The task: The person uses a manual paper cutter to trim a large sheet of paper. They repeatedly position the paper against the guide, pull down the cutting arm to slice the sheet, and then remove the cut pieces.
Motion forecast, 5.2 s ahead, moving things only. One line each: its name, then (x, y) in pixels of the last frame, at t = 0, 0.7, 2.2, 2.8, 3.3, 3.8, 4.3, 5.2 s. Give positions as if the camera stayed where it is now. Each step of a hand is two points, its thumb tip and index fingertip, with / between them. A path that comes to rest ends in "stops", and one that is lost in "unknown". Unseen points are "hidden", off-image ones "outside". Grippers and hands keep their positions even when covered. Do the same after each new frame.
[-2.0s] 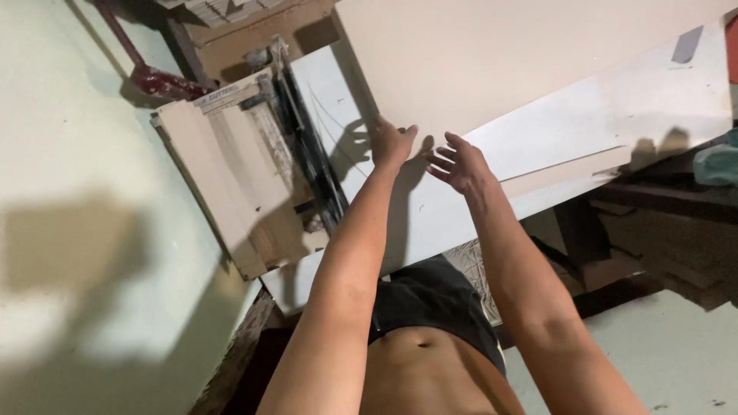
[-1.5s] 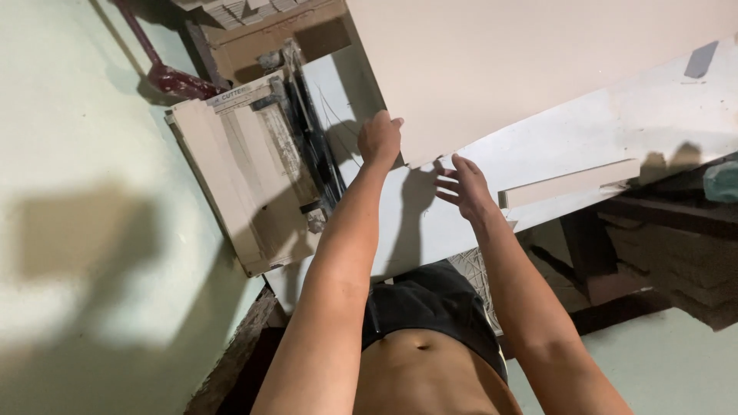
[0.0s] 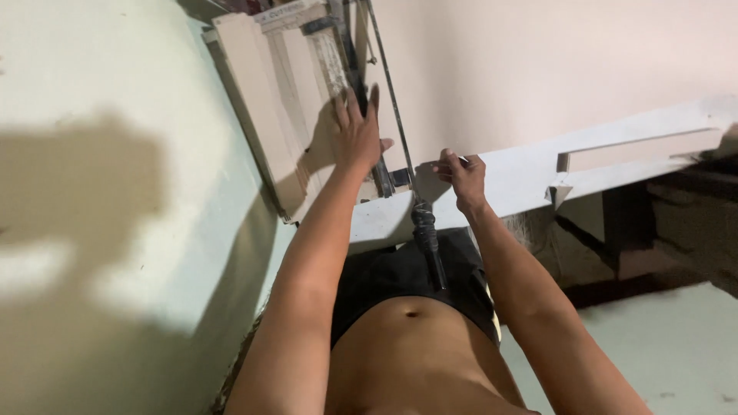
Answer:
large beige paper sheet: (530, 69) (523, 81) (528, 78) (547, 67) (538, 78) (526, 70) (519, 75) (561, 74)
beige paper strip: hidden hidden hidden (355, 102) (298, 90) (298, 90) (298, 90) hidden
left hand: (393, 139)/(371, 100) (380, 141)/(366, 85) (384, 150)/(373, 89) (386, 176)/(385, 176) (365, 128)/(364, 99) (384, 136)/(368, 87) (382, 146)/(368, 88) (346, 151)/(353, 149)
right hand: (446, 151)/(445, 153) (407, 218)/(420, 188) (412, 235)/(426, 196) (494, 144)/(516, 156) (494, 158)/(502, 157) (466, 154)/(472, 151) (404, 228)/(424, 192) (488, 161)/(496, 162)

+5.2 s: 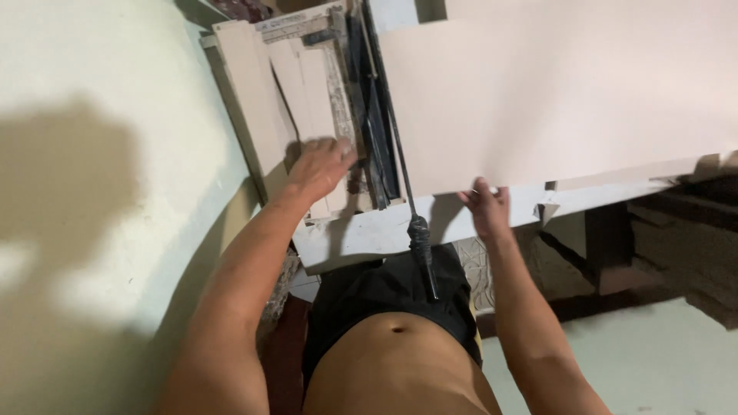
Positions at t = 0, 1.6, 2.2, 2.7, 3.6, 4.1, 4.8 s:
large beige paper sheet: (553, 98) (535, 86) (524, 91) (513, 101) (539, 90) (523, 87) (525, 89)
beige paper strip: hidden (330, 114) (306, 102) (306, 102) hidden hidden hidden
beige paper strip: hidden hidden hidden hidden (328, 118) (307, 107) (307, 107)
left hand: (343, 163)/(350, 161) (367, 186)/(365, 190) (400, 150)/(370, 89) (380, 157)/(368, 95) (374, 169)/(369, 167) (385, 144)/(370, 95) (370, 154)/(372, 96)
right hand: (482, 178)/(489, 179) (480, 164)/(492, 166) (452, 175)/(462, 190) (435, 193)/(438, 188) (486, 162)/(497, 168) (459, 161)/(471, 171) (405, 236)/(418, 203)

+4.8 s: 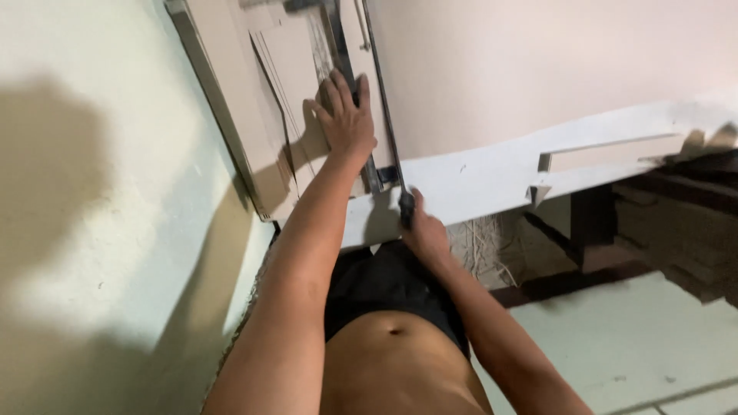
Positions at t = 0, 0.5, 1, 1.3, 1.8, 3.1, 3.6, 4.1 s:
large beige paper sheet: (530, 63) (545, 47) (549, 65) (530, 84) (516, 60) (525, 57) (516, 52) (542, 45)
cutter blade arm with black handle: (401, 179) (412, 188) (412, 188) (412, 188) (412, 188) (412, 188) (398, 173) (414, 187)
beige paper strip: (367, 81) (322, 94) (301, 81) (301, 81) (301, 81) hidden hidden hidden
beige paper strip: hidden hidden hidden hidden hidden hidden (361, 63) (368, 96)
left hand: (364, 134)/(365, 71) (368, 170)/(360, 172) (346, 140)/(353, 126) (356, 129)/(351, 103) (360, 139)/(359, 71) (378, 142)/(365, 80) (372, 144)/(365, 81) (379, 161)/(375, 164)
right hand: (402, 221)/(415, 187) (472, 135)/(484, 139) (477, 155)/(487, 158) (456, 178)/(462, 176) (421, 185)/(430, 170) (456, 148)/(463, 148) (405, 218)/(414, 188) (472, 148)/(491, 154)

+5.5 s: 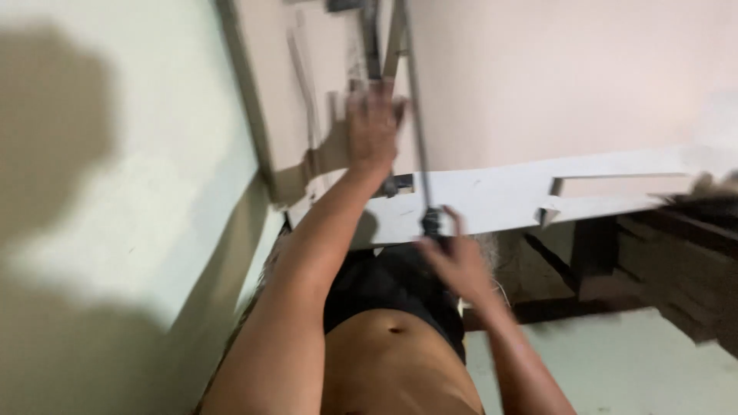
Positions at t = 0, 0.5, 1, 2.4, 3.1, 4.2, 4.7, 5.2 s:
large beige paper sheet: (542, 75) (548, 67) (558, 98) (551, 86) (532, 126) (536, 83) (543, 87) (544, 93)
cutter blade arm with black handle: (427, 196) (431, 200) (431, 200) (431, 200) (431, 200) (418, 193) (416, 185) (439, 202)
beige paper strip: hidden hidden hidden (390, 110) (330, 87) (330, 87) (330, 87) hidden
beige paper strip: hidden hidden hidden hidden hidden hidden (404, 89) (380, 105)
left hand: (388, 134)/(394, 96) (361, 169)/(364, 168) (374, 140)/(375, 116) (395, 175)/(390, 180) (406, 126)/(395, 81) (390, 149)/(392, 91) (393, 152)/(392, 90) (387, 174)/(381, 184)
right hand: (424, 243)/(440, 208) (438, 117)/(423, 115) (505, 173)/(509, 177) (491, 177)/(514, 177) (478, 200)/(480, 202) (413, 235)/(428, 202) (413, 230)/(427, 198) (508, 165)/(520, 174)

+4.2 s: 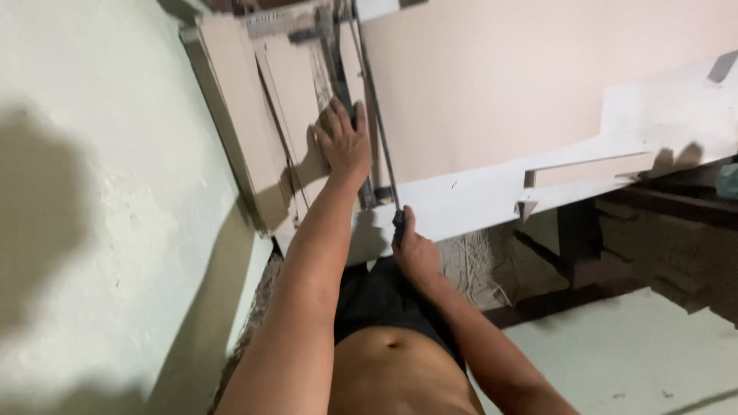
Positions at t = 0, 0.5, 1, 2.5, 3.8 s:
large beige paper sheet: (484, 83) (491, 86) (494, 92) (494, 92) (578, 105)
cutter blade arm with black handle: (395, 199) (393, 192) (410, 202) stops
beige paper strip: hidden (368, 104) (349, 122) (288, 110) hidden
beige paper strip: hidden hidden hidden (364, 125) (293, 85)
left hand: (364, 162)/(357, 107) (367, 163)/(358, 106) (364, 186)/(360, 195) (354, 160)/(354, 156) (324, 138)/(297, 107)
right hand: (397, 240)/(406, 207) (397, 236)/(406, 203) (476, 162)/(490, 170) (445, 227)/(443, 203) (703, 11)/outside

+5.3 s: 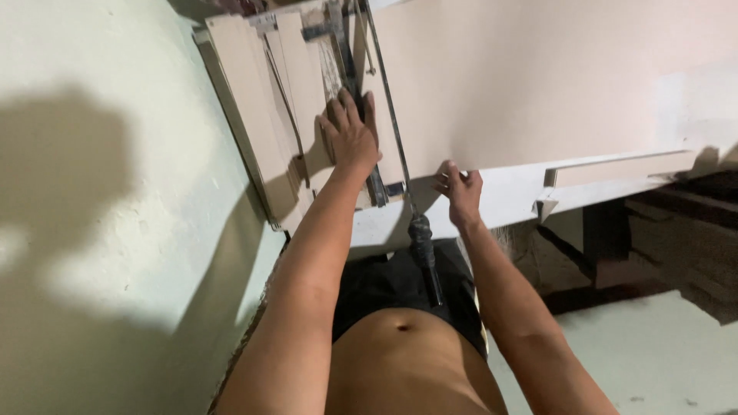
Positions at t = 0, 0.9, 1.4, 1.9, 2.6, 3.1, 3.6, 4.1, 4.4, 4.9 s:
large beige paper sheet: (513, 81) (495, 82) (482, 110) (477, 85) (481, 81) (483, 83) (481, 90) (463, 89) (470, 82) (469, 83)
cutter blade arm with black handle: (413, 203) (415, 201) (412, 202) (412, 202) (406, 188) (414, 202) (414, 202) (410, 198) (407, 186) (417, 202)
beige paper strip: hidden (382, 99) (295, 101) (298, 101) (298, 101) (298, 101) hidden hidden hidden hidden
beige paper strip: hidden hidden hidden hidden (376, 85) (367, 119) (301, 96) stops
beige paper strip: hidden hidden hidden hidden hidden hidden hidden hidden (374, 87) (380, 121)
left hand: (379, 156)/(369, 97) (383, 157)/(387, 146) (326, 165)/(346, 157) (383, 159)/(368, 100) (380, 156)/(370, 97) (387, 183)/(385, 188) (386, 162)/(374, 105) (380, 161)/(372, 100) (382, 161)/(373, 98) (413, 159)/(403, 178)
right hand: (451, 162)/(452, 161) (430, 231)/(434, 209) (466, 188)/(472, 187) (442, 173)/(439, 184) (410, 229)/(419, 198) (471, 163)/(492, 169) (451, 172)/(453, 168) (407, 242)/(422, 208) (408, 230)/(420, 202) (439, 197)/(441, 195)

